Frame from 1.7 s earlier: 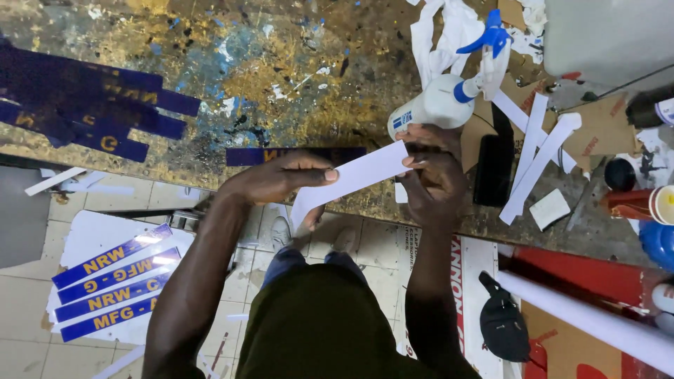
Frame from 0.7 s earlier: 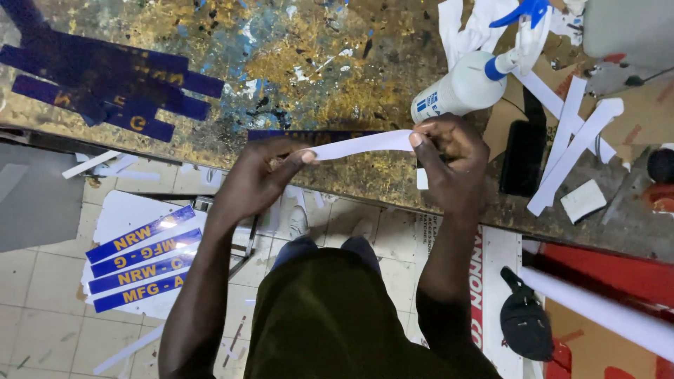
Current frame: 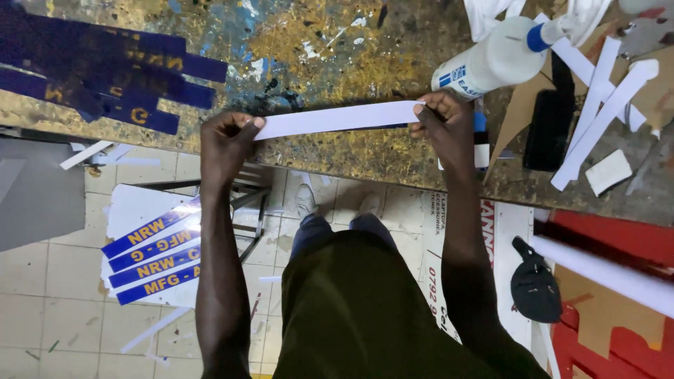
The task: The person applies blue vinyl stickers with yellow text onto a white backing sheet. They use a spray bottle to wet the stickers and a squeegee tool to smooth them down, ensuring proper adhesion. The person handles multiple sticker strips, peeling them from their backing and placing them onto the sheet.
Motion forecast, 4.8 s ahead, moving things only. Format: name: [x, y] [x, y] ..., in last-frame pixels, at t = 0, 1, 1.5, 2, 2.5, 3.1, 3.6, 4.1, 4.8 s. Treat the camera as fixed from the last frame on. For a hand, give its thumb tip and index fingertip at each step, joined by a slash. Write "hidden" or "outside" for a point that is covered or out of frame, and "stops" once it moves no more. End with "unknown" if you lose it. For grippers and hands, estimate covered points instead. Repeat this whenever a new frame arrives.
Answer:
right hand: [418, 106]/[418, 102] [409, 109]/[410, 110] [411, 109]/[412, 109] [414, 113]/[414, 111] [413, 112]/[416, 111] [415, 113]/[417, 112] [404, 117]/[414, 106] stops

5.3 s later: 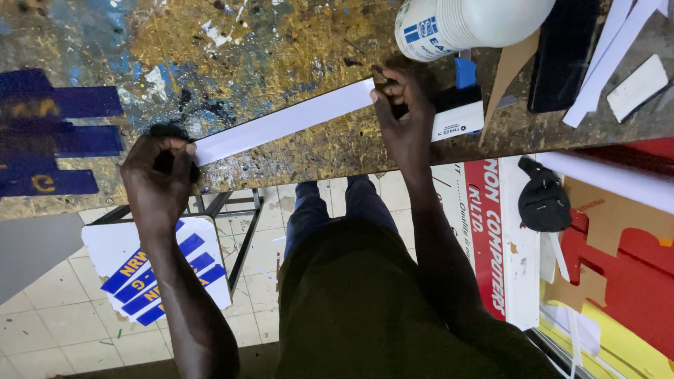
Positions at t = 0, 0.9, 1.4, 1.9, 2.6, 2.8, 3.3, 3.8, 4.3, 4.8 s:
white squeegee with black edge: [455, 116] [455, 116] [455, 116] [455, 116] [455, 116] [455, 116] [448, 105] [347, 137] [289, 114] [307, 113]
left hand: [188, 148]/[186, 147] [187, 151]/[186, 149] [169, 147]/[169, 140] [316, 158]/[283, 123] [267, 174]/[216, 144] [266, 174]/[215, 145] [259, 167]/[213, 138] [265, 178]/[234, 139] [265, 180]/[231, 139] [271, 174]/[233, 135]
right hand: [375, 94]/[384, 72] [381, 106]/[375, 98] [379, 106]/[369, 96] [387, 92]/[374, 82] [401, 104]/[393, 87] [437, 128]/[432, 110] [442, 129]/[437, 104] [335, 134]/[353, 109] [277, 113]/[299, 77] [287, 115]/[312, 85]

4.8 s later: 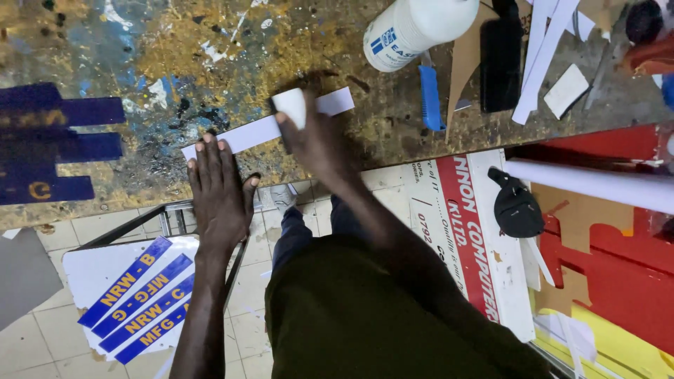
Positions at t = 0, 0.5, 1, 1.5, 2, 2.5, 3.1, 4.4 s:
white squeegee with black edge: [292, 116] [366, 101] [394, 126] [371, 163] [377, 119] [316, 113] [347, 100] [204, 141]
left hand: [260, 177]/[224, 141] [253, 175]/[222, 143] [312, 181]/[308, 167] [352, 172]/[359, 193] [195, 157]/[190, 159] [191, 159]/[194, 159] [187, 162]/[192, 166] [177, 169]/[196, 173]
right hand: [274, 117]/[295, 94] [348, 87]/[379, 55] [392, 114]/[397, 95] [370, 156]/[373, 118] [377, 117]/[391, 88] [306, 108]/[328, 74] [339, 89]/[370, 47] [199, 137]/[210, 101]

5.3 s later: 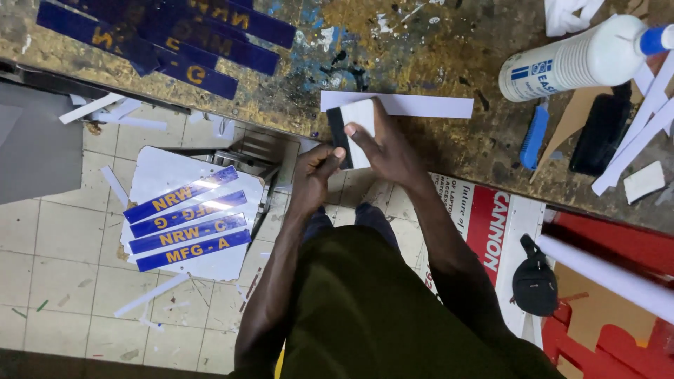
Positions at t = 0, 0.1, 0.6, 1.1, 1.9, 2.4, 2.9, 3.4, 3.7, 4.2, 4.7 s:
white squeegee with black edge: [353, 134] [351, 153] [472, 117] [409, 105] [438, 106] [340, 88] [342, 94] [350, 164] [366, 108] [389, 100] [481, 107]
left hand: [340, 147]/[343, 168] [336, 152]/[338, 175] [324, 111]/[323, 108] [321, 100]/[322, 104] [318, 102]/[317, 110] [312, 100]/[312, 108] [321, 125]/[324, 123] [271, 84]/[289, 99] [336, 81]/[327, 50] [352, 43]/[339, 17] [365, 39]/[350, 12]
right hand: [347, 124]/[364, 89] [344, 147]/[360, 107] [468, 104]/[502, 78] [402, 93]/[428, 74] [434, 94]/[467, 75] [335, 83]/[352, 49] [338, 80]/[356, 46] [350, 159]/[362, 126] [355, 99]/[379, 85] [381, 97]/[411, 72] [476, 95]/[518, 74]

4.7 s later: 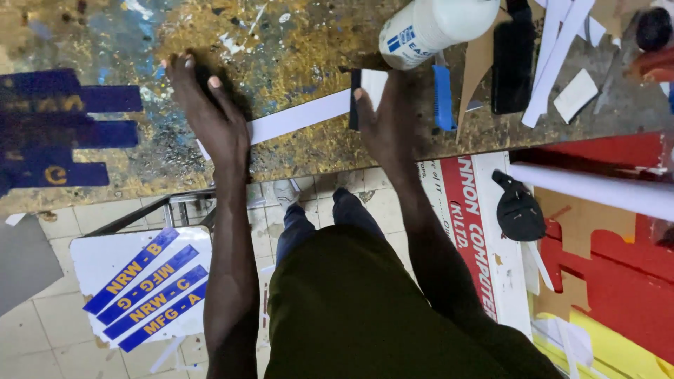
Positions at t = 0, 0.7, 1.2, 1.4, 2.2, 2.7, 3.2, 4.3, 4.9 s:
white squeegee with black edge: [369, 98] [384, 89] [384, 136] [375, 143] [379, 148] [370, 102] [285, 134] [257, 140] [280, 139]
left hand: [211, 81]/[188, 53] [218, 82]/[197, 55] [258, 161]/[246, 155] [284, 186]/[278, 188] [360, 140]/[363, 126] [290, 162]/[271, 138] [257, 168]/[232, 145] [220, 189]/[211, 166] [219, 203]/[196, 185]
right hand: [358, 88]/[392, 51] [376, 81]/[398, 52] [379, 135]/[386, 119] [370, 143]/[376, 130] [371, 143]/[375, 143] [363, 95]/[373, 68] [277, 137]/[283, 110] [236, 145]/[245, 119] [263, 138]/[269, 107]

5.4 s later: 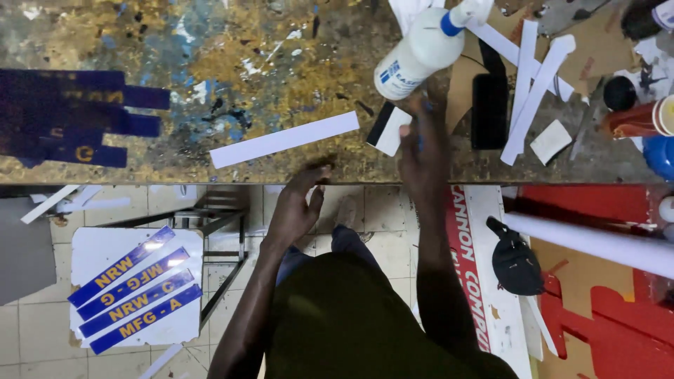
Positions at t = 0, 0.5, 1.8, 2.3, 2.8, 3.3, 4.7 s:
blue NRW - E sign strip: hidden hidden hidden hidden [276, 128] [310, 161] [260, 209]
blue utility knife: [418, 139] [418, 139] [372, 178] [372, 178] [376, 173] [433, 140] [425, 164]
left hand: [319, 187]/[329, 167] [439, 222]/[446, 188] [329, 139]/[335, 123] [332, 137]/[335, 123] [322, 131]/[334, 112] [351, 135]/[358, 117] [312, 223]/[290, 190]
right hand: [402, 127]/[412, 98] [423, 132]/[362, 119] [379, 177]/[377, 163] [380, 176]/[375, 163] [385, 172]/[379, 157] [418, 145]/[452, 124] [326, 183]/[320, 185]

